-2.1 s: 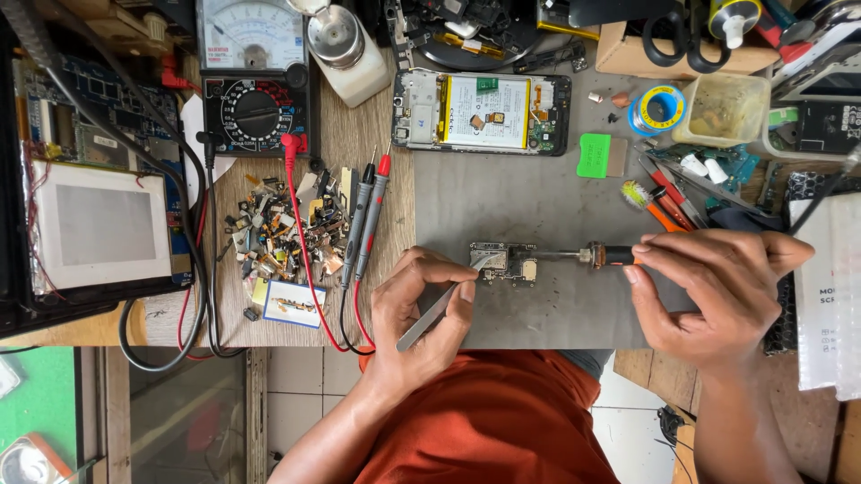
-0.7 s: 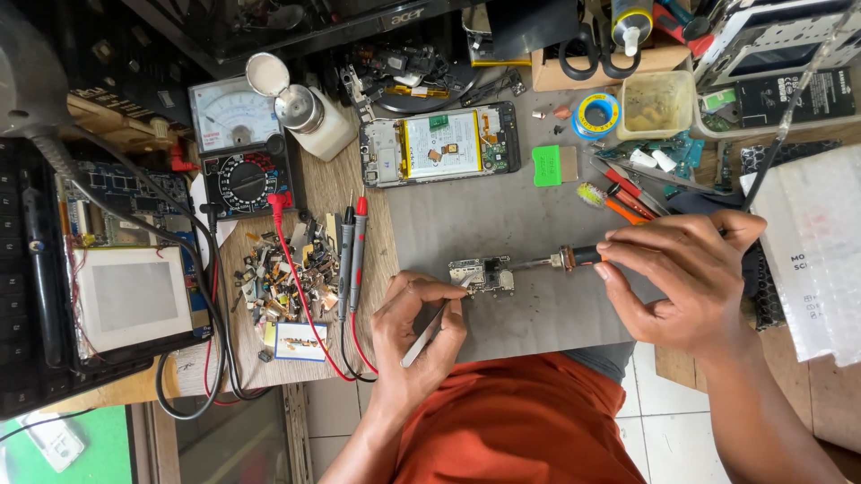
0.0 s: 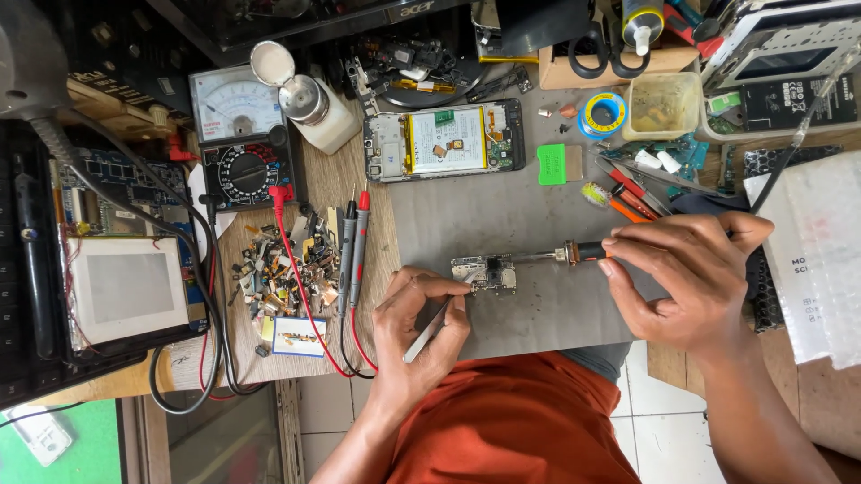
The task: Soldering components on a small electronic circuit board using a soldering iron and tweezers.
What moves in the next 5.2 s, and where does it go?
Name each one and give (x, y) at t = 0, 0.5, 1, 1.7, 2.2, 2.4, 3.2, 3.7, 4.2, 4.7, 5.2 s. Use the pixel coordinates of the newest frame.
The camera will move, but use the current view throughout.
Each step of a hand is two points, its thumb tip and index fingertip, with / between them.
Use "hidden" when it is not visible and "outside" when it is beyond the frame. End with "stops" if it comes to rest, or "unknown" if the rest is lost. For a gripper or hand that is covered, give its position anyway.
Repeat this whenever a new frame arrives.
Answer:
right hand: (606, 246)/(610, 251) (609, 248)/(614, 252) (600, 254)/(607, 253) stops

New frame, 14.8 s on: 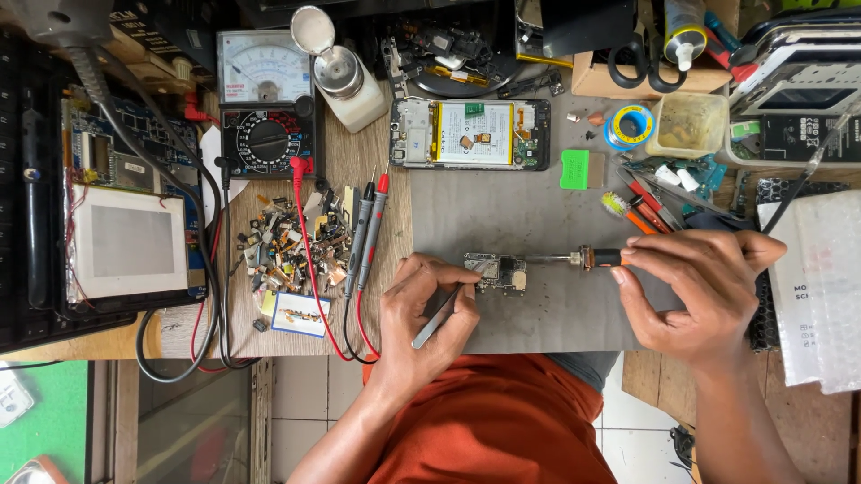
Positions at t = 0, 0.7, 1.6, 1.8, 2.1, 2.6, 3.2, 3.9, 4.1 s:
metal tweezers: (440, 315) (439, 315) hidden hidden hidden (620, 366) (435, 283) stops
left hand: (466, 291)/(478, 281) (467, 291)/(478, 282) (594, 358)/(587, 339) (704, 312)/(701, 302) (775, 277)/(784, 269) (645, 417)/(658, 412) (461, 270)/(467, 281) (465, 269)/(469, 281) (456, 270)/(463, 280)

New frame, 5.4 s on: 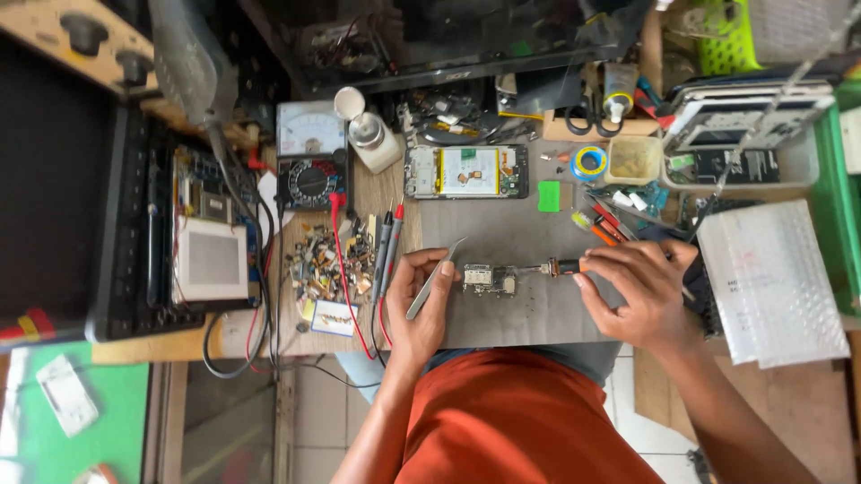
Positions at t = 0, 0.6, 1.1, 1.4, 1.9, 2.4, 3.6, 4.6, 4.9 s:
soldering iron: (568, 266) (568, 266) (570, 266) (572, 261) (568, 259) (564, 253) stops
metal tweezers: (432, 280) (432, 276) (435, 276) (437, 273) (462, 273) (461, 265) (447, 282) stops
left hand: (446, 262)/(445, 249) (444, 260)/(443, 249) (449, 259)/(447, 249) (450, 257)/(455, 246) (497, 294)/(472, 252) (494, 280)/(469, 245) (461, 281)/(464, 277) stops

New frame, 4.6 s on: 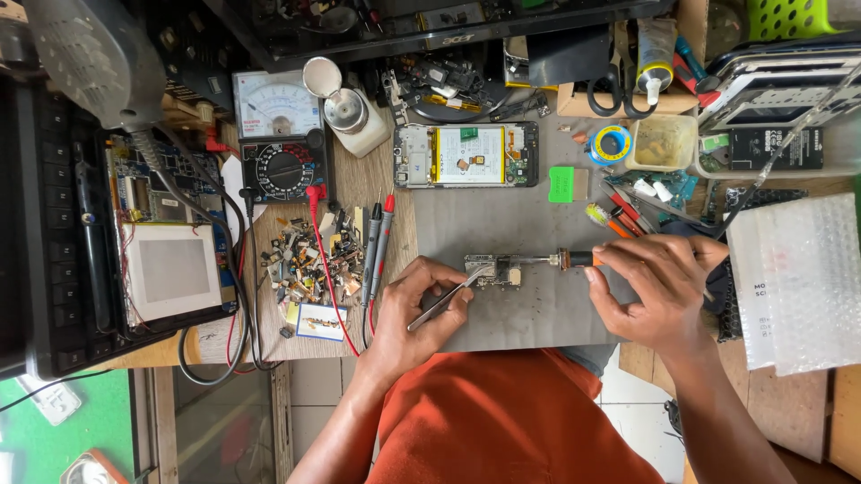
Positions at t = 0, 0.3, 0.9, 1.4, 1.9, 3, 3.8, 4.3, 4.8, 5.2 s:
left hand: (463, 297)/(463, 291) (462, 296)/(463, 292) (465, 296)/(467, 288) (465, 297)/(468, 285) (465, 296)/(469, 285) (476, 295)/(477, 282) stops

